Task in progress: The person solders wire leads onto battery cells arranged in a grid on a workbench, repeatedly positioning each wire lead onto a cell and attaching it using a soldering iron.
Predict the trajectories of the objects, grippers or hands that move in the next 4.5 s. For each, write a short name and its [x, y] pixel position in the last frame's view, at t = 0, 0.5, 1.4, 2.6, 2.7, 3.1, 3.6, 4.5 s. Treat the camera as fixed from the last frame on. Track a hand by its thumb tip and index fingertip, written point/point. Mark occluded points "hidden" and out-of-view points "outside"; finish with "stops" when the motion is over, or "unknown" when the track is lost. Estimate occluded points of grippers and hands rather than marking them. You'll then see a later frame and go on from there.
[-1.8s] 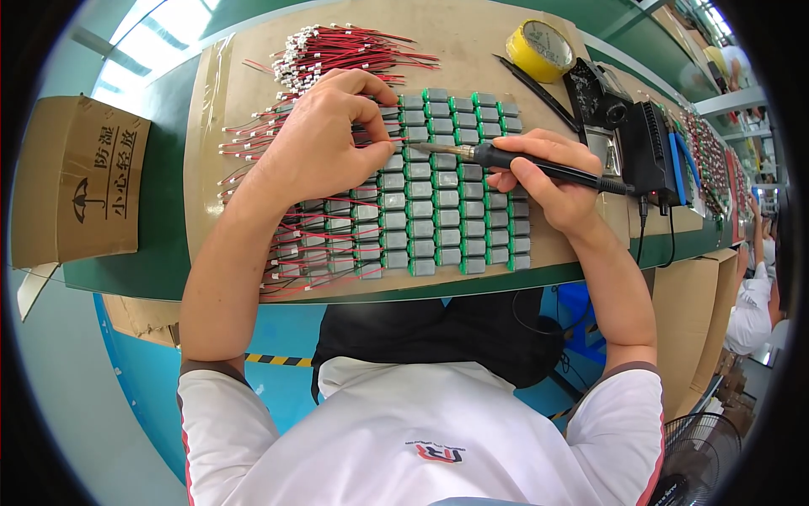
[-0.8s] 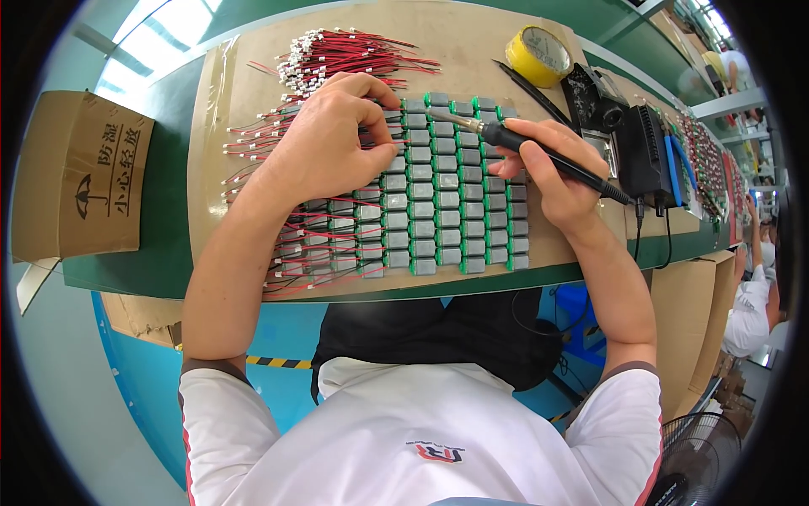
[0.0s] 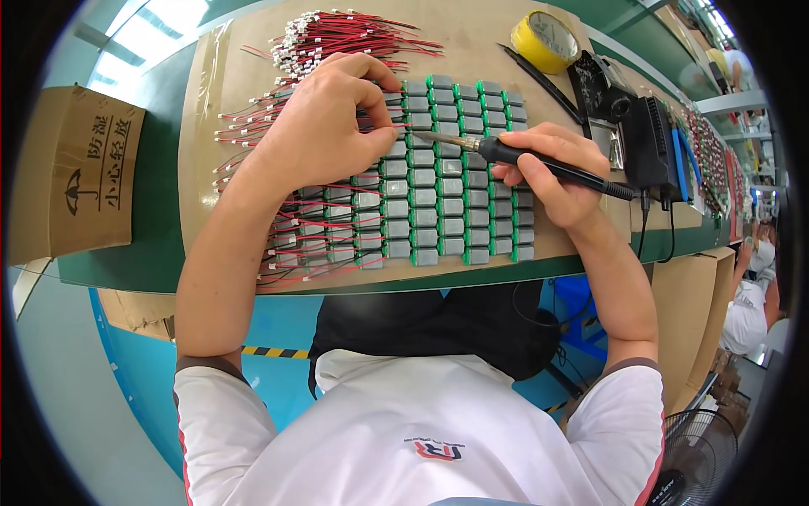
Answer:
black soldering iron: [521, 157] [536, 153] [447, 103] [530, 159] [523, 162] [517, 167] [516, 168] [533, 82]
right hand: [527, 156]/[503, 133] [538, 151]/[517, 130] [426, 128]/[412, 101] [531, 163]/[516, 128] [526, 167]/[505, 139] [521, 171]/[500, 144] [522, 173]/[500, 147] [497, 78]/[484, 46]

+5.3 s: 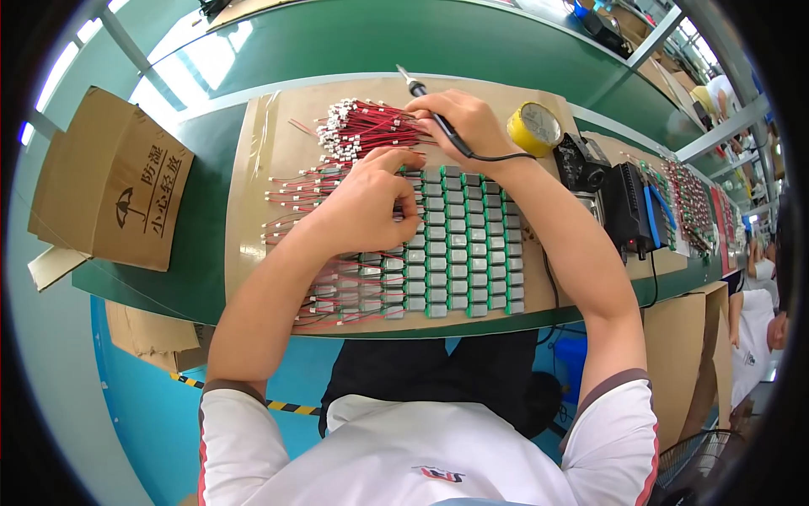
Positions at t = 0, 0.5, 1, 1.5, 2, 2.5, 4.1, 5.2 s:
black soldering iron: [437, 116] [486, 123] [483, 169] [481, 201] [524, 220] [514, 239] stops
red and black wire lead: hidden [432, 116] [406, 167] [429, 208] [401, 219] [400, 224] hidden [402, 226]
left hand: [408, 223]/[402, 217] [415, 209]/[405, 198] [416, 167]/[410, 140] [420, 217]/[421, 208] [405, 226]/[406, 218] [401, 230]/[404, 222] unknown
right hand: [424, 120]/[413, 108] [464, 117]/[460, 102] [457, 175]/[451, 155] [455, 210]/[447, 191] [511, 230]/[506, 193] [513, 240]/[499, 223] [516, 241]/[501, 225] [519, 239]/[503, 223]

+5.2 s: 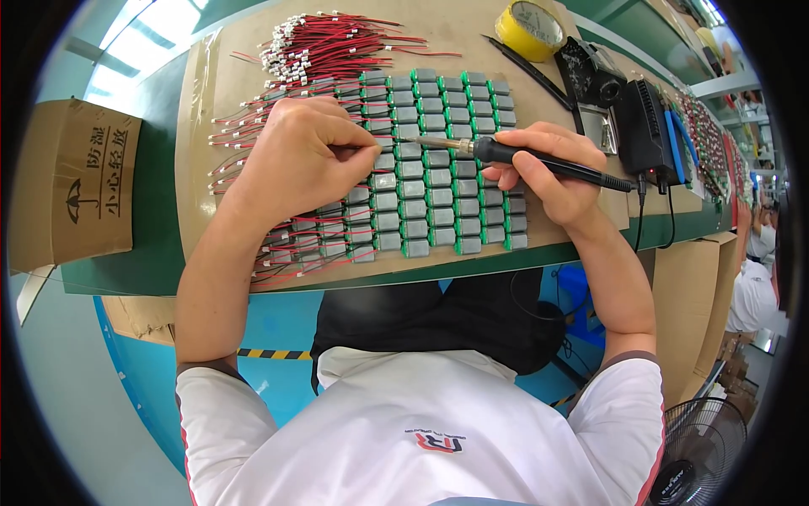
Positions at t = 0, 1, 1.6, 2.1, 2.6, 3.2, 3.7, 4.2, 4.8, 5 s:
black soldering iron: [516, 156] [517, 158] [513, 162] [509, 162] [509, 162] [529, 112] [476, 42] [485, 39] [464, 138] [462, 141]
red and black wire lead: [369, 145] [365, 162] [367, 160] [368, 160] hidden hidden hidden hidden hidden hidden
red and black wire lead: [425, 53] [425, 53] [425, 53] [425, 53] [425, 53] [425, 53] [418, 52] [420, 46] [400, 164] [381, 164]
left hand: [368, 149]/[370, 142] [363, 170]/[360, 159] [367, 163]/[358, 157] [366, 162]/[358, 158] unknown
right hand: [519, 155]/[497, 135] [524, 159]/[497, 137] [522, 161]/[495, 143] [516, 162]/[491, 143] [518, 163]/[492, 144] [525, 114]/[504, 82] [460, 49]/[447, 37] [468, 45]/[448, 29] [437, 168]/[423, 138] [444, 159]/[428, 132]

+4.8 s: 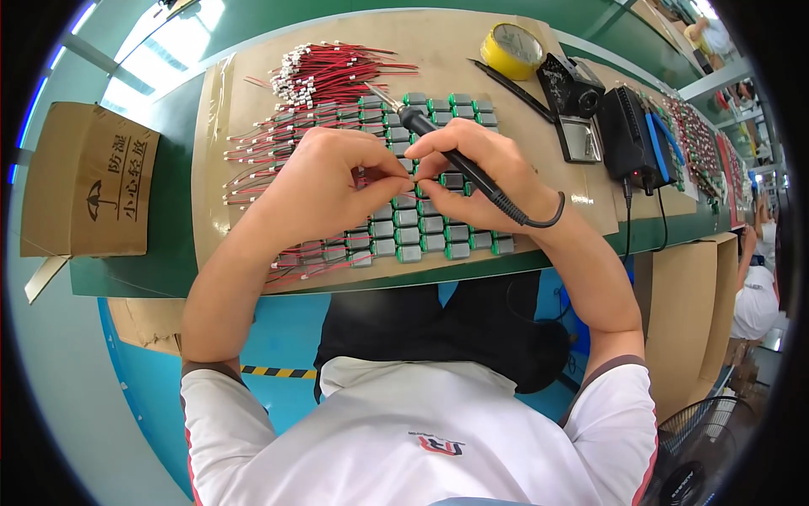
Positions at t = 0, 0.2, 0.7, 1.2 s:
black soldering iron: [450, 153] [448, 156] [499, 171] [498, 181]
red and black wire lead: [394, 178] [378, 179] stops
left hand: [400, 189]/[396, 175] [383, 188]/[379, 182] [375, 185]/[364, 183] [375, 184]/[360, 180]
right hand: [427, 181]/[412, 153] [434, 173]/[417, 148] [508, 170]/[482, 145] [507, 179]/[483, 164]

